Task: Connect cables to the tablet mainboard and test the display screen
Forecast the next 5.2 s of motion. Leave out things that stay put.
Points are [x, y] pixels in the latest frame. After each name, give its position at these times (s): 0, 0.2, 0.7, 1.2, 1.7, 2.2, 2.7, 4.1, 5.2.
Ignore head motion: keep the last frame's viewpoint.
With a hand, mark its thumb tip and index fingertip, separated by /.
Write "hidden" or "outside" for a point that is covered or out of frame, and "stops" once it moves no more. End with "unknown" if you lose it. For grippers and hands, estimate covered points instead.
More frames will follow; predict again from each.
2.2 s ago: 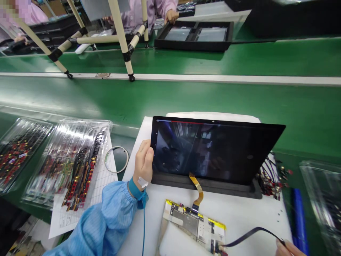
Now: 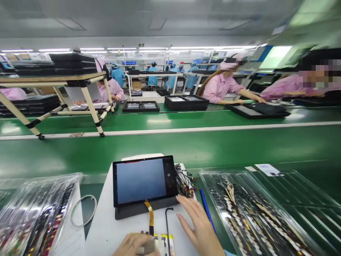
right hand: [181, 214]/[177, 199] [170, 189]/[173, 172] [171, 193]/[172, 177] [164, 202]/[161, 187] [169, 201]/[162, 191] [161, 210]/[154, 200] [158, 212]/[153, 200] [175, 209]/[171, 192] outside/[165, 251]

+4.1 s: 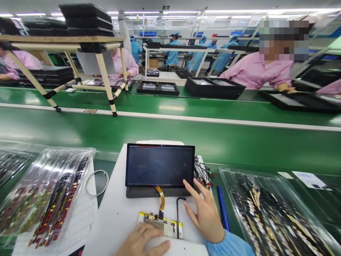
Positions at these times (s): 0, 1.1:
white foam block: [180, 249] outside
left hand: [160, 250]/[169, 243] outside/[170, 247]
right hand: [187, 199]/[186, 183] outside/[175, 237]

